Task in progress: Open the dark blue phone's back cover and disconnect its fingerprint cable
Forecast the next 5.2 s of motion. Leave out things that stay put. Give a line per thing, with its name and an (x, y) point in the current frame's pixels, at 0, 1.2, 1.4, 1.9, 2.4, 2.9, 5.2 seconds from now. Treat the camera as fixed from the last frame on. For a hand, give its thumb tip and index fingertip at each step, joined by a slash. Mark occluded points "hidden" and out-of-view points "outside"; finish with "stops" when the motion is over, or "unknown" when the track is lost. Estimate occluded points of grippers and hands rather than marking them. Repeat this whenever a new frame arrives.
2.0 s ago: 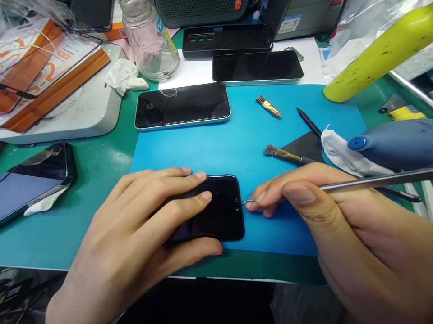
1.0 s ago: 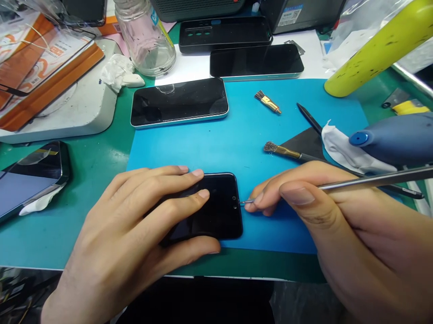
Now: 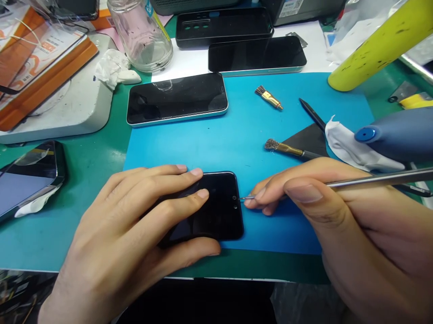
metal tweezers: (353, 184) (351, 187) (353, 188) (373, 189) (371, 191) (362, 190) (350, 182)
right hand: (281, 177)/(270, 211) (280, 185)/(274, 219) (278, 183)/(271, 221) (280, 179)/(263, 220) (282, 183)/(266, 226) (271, 183)/(254, 223) (274, 185)/(262, 218)

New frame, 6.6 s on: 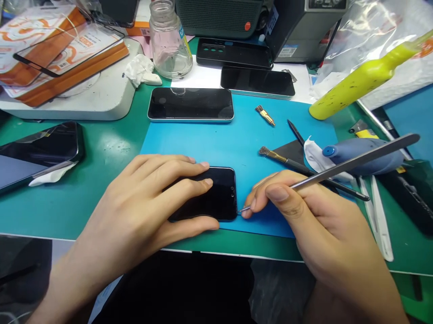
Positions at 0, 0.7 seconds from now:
right hand: (262, 176)/(251, 213) (268, 168)/(252, 201)

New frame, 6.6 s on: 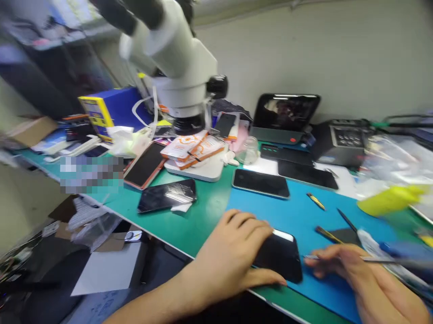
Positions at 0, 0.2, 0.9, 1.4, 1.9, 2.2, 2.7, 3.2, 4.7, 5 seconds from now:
metal tweezers: (375, 260) (376, 262) (385, 270) (363, 259) (370, 258) (373, 260) (370, 259) (364, 259) (360, 258) (359, 259)
left hand: (296, 293)/(274, 233) (288, 280)/(277, 236) (271, 275)/(271, 241) (268, 272)/(268, 242) (272, 267)/(271, 239) (272, 270)/(271, 240) (270, 270)/(272, 239) (268, 269)/(270, 241) (269, 270)/(271, 241) (273, 274)/(270, 241)
right hand: (339, 245)/(318, 261) (342, 240)/(317, 259) (334, 245)/(314, 258) (332, 246)/(314, 255) (330, 240)/(318, 264) (330, 241)/(317, 266) (326, 242)/(317, 271) (321, 244)/(316, 275) (320, 245)/(317, 281) (318, 245)/(315, 280)

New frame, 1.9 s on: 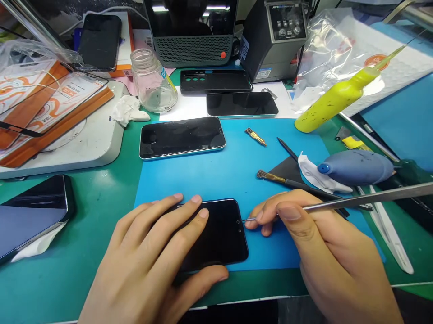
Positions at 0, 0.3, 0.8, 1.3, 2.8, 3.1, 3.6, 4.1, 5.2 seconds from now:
metal tweezers: (332, 205) (331, 203) (329, 204) (322, 203) (315, 200) (312, 202) (310, 201) (309, 200) (313, 192)
right hand: (278, 193)/(262, 232) (276, 193)/(262, 233) (272, 200)/(262, 242) (265, 206)/(261, 249) (264, 211)/(263, 257) (262, 211)/(260, 255) (263, 211)/(260, 253) (265, 210)/(264, 252) (262, 198)/(258, 242)

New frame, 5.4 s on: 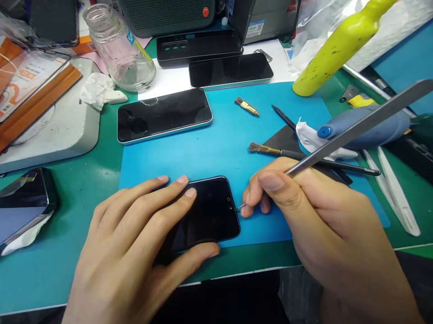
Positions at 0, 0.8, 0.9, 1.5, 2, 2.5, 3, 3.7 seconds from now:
metal tweezers: (323, 153) (320, 152) (346, 154) (401, 168) (320, 176) (293, 170) stops
white cleaning cloth: (312, 140) (312, 140) (312, 140) (312, 140) (312, 140) (312, 140) (344, 130) (197, 221)
left hand: (200, 233)/(193, 194) (198, 232)/(195, 193) (198, 231)/(193, 190) (213, 254)/(254, 257) (92, 231)/(121, 221) (168, 228)/(144, 172) (173, 245)/(145, 178) (176, 254)/(156, 182)
right hand: (252, 160)/(251, 209) (254, 160)/(251, 209) (278, 154)/(263, 202) (375, 155)/(294, 184) (371, 167)/(345, 117) (366, 168)/(342, 152) (337, 113)/(349, 114) (254, 224)/(228, 205)

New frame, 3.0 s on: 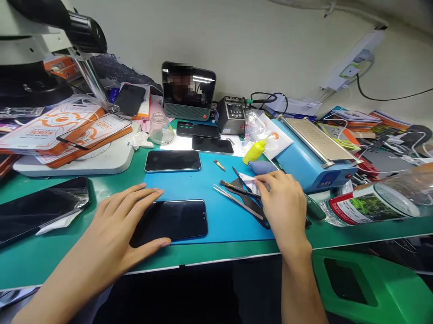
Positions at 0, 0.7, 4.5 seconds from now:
white cleaning cloth: (250, 183) (192, 211) (116, 226)
yellow squeeze bottle with needle tip: (255, 151) (255, 151) (271, 146)
left hand: (166, 236)/(160, 191) (168, 240)/(166, 194) (122, 207)/(123, 210)
right hand: (254, 176)/(259, 177) (214, 224)/(202, 211) (258, 151)/(263, 136)

